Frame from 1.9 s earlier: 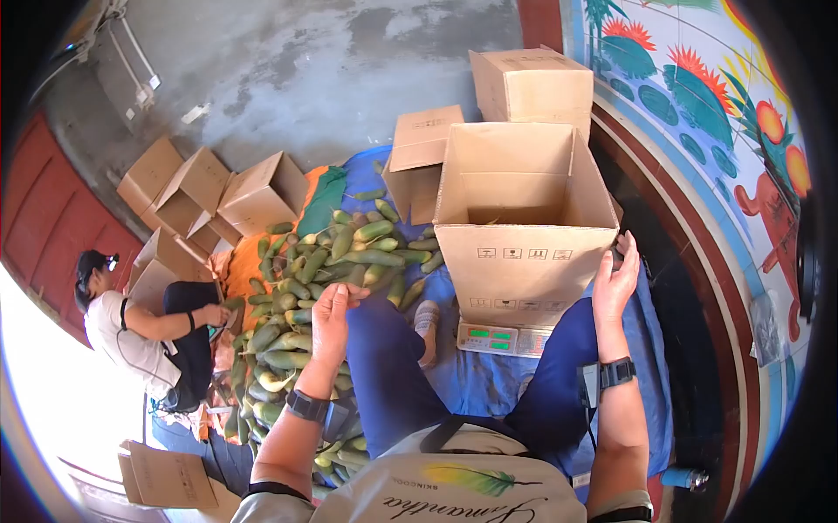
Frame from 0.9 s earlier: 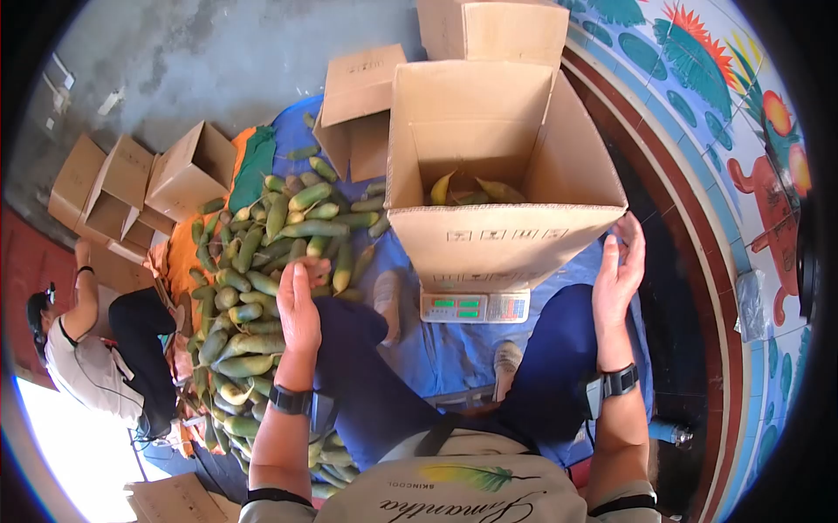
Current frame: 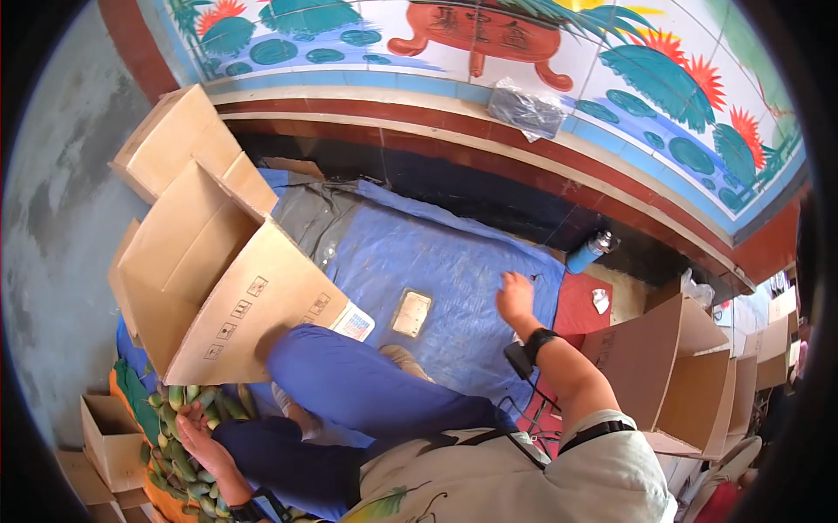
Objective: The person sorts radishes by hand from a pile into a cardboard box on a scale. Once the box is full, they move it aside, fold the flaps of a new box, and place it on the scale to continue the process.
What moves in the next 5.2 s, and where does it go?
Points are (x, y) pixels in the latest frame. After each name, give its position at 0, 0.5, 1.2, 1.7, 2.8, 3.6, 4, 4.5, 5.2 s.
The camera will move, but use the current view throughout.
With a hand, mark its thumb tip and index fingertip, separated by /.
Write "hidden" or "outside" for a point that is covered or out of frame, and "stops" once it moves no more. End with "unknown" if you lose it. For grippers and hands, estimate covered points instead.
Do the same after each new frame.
empty cardboard box: (661, 379) (678, 369) hidden hidden (306, 171) (101, 59) (93, 134) (125, 90) (133, 98)
left hand: (178, 417)/(187, 406) (179, 390)/(179, 380) (196, 390)/(196, 386) (201, 398)/(190, 391) (201, 417)/(188, 410) (196, 439)/(187, 433) (184, 435)/(176, 427) (180, 429)/(176, 424) (182, 420)/(177, 415)
right hand: (502, 290)/(503, 276) (589, 353)/(598, 344) (678, 275)/(690, 263) (671, 178)/(681, 168) (670, 82)/(679, 70) unknown

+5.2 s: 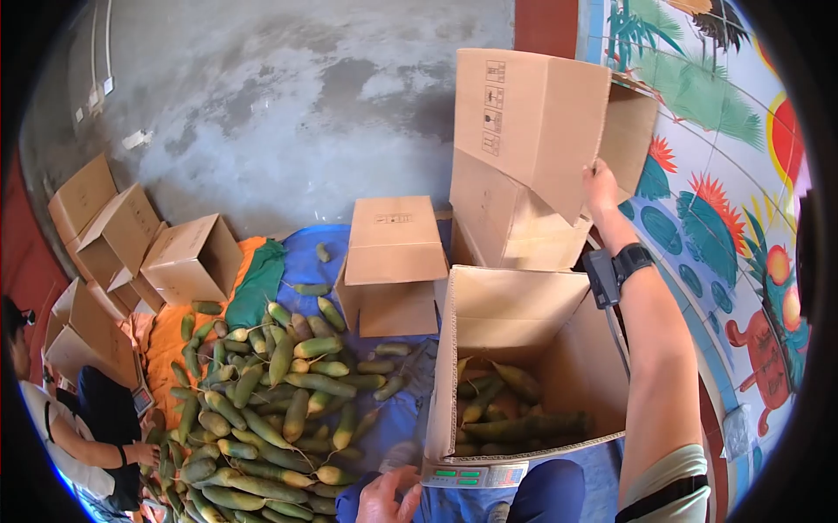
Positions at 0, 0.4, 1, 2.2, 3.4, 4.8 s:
left hand: (420, 488)/(415, 475) (425, 488)/(420, 477) (443, 489)/(438, 485) (436, 461)/(424, 454) (451, 495)/(439, 491) (399, 509)/(388, 502)
right hand: (583, 165)/(587, 160) (644, 329)/(645, 319) unknown

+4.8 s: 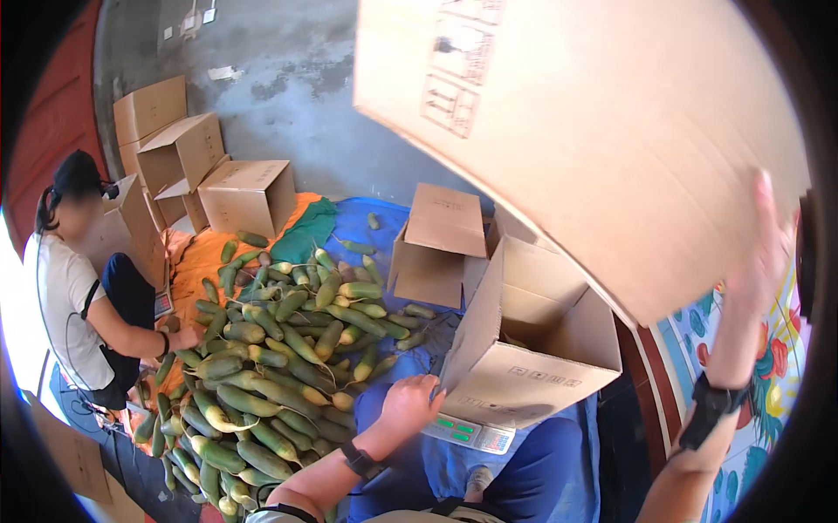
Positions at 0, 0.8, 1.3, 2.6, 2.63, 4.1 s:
empty cardboard box: (589, 131) (388, 183) (461, 189) (467, 206) stops
left hand: (441, 393)/(434, 386) (436, 392)/(424, 385) (441, 390)/(428, 381) (441, 391)/(431, 387) (441, 392)/(430, 388) (502, 303)/(476, 302)
right hand: (772, 219)/(772, 205) (437, 152)/(440, 147) (447, 207)/(455, 212) (600, 340)/(597, 332) (606, 345)/(604, 337) (599, 329)/(602, 337)

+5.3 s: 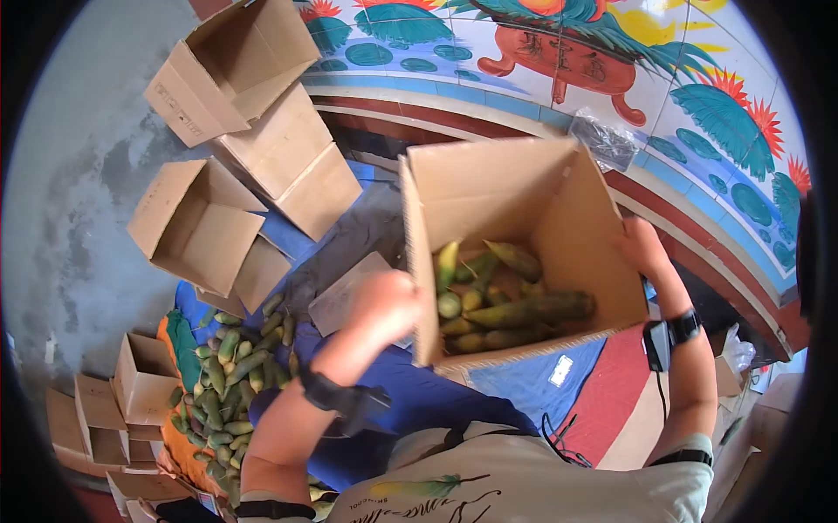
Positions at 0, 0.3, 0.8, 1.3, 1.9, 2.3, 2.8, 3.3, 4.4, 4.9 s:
open cardboard box containing radishes: (521, 255) (588, 312) (587, 309) (401, 357) (401, 357) (401, 357) hidden hidden hidden hidden
left hand: (422, 294)/(406, 302) (494, 331)/(482, 342) (287, 350)/(286, 352) (268, 388)/(262, 384) (269, 393)/(258, 391) (274, 387)/(263, 386) unknown
right hand: (613, 237)/(620, 238) (668, 282)/(674, 283) (675, 253)/(674, 249) (446, 202)/(456, 199) (515, 298)/(519, 291) (518, 301)/(521, 296) unknown

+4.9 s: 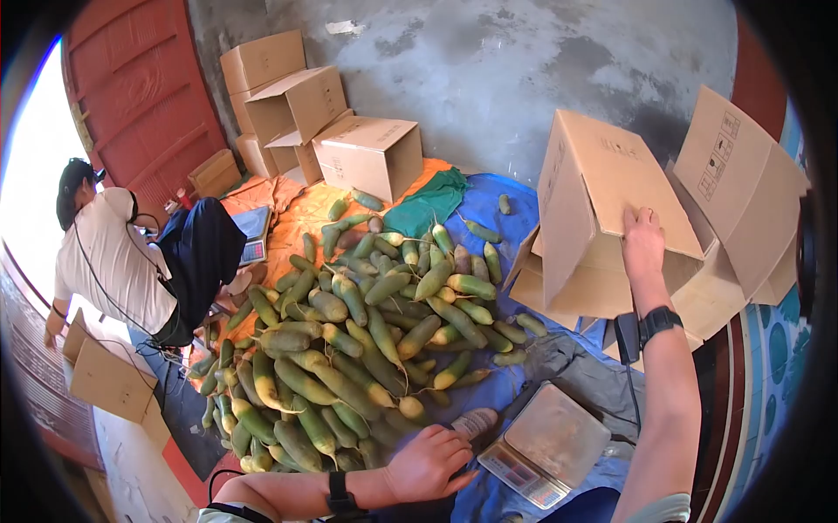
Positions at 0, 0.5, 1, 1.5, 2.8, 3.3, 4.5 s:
empty cardboard box: (613, 216) (616, 289) (623, 436) (624, 424) (620, 404) (619, 404) (630, 402)
left hand: (472, 474)/(471, 456) (468, 473)/(461, 460) (465, 472)/(457, 462) (471, 470)/(463, 461) (469, 470)/(459, 464) (430, 471)/(427, 455) outside/(396, 462)
right hand: (634, 231)/(633, 214) (728, 311)/(720, 286) (740, 378)/(745, 359) (667, 358)/(672, 329) (618, 481)/(638, 475) (625, 484)/(648, 465) outside

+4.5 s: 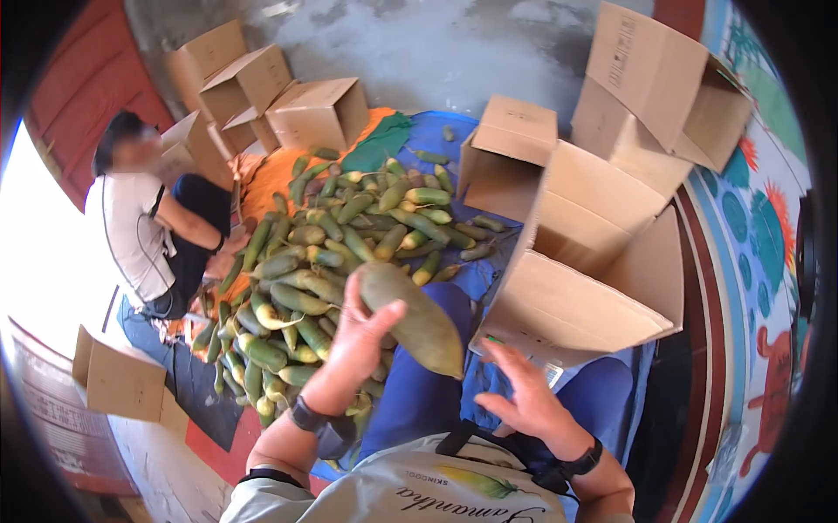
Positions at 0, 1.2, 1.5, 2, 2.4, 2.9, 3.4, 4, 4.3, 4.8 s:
green radish with long pale root: (267, 311) (267, 311) (267, 311) (267, 311) (267, 311) (267, 311) (265, 315) (392, 295) (504, 321) (550, 311)
left hand: (399, 305)/(378, 268) (540, 287)/(541, 256) (545, 289)/(545, 258) (462, 279)/(456, 241) (337, 338)/(322, 318) (300, 333)/(288, 318) (266, 316)/(268, 325) (267, 250)/(303, 277) (382, 241)/(427, 284) (389, 230)/(450, 215)
right hand: (483, 391)/(494, 341) (620, 305)/(618, 304) (628, 282)/(627, 287) (618, 310)/(629, 299) (624, 316)/(636, 311) (625, 315)/(635, 306) (622, 314)/(628, 297) (498, 368)/(517, 304) (511, 357)/(546, 292) (556, 370)/(581, 312)

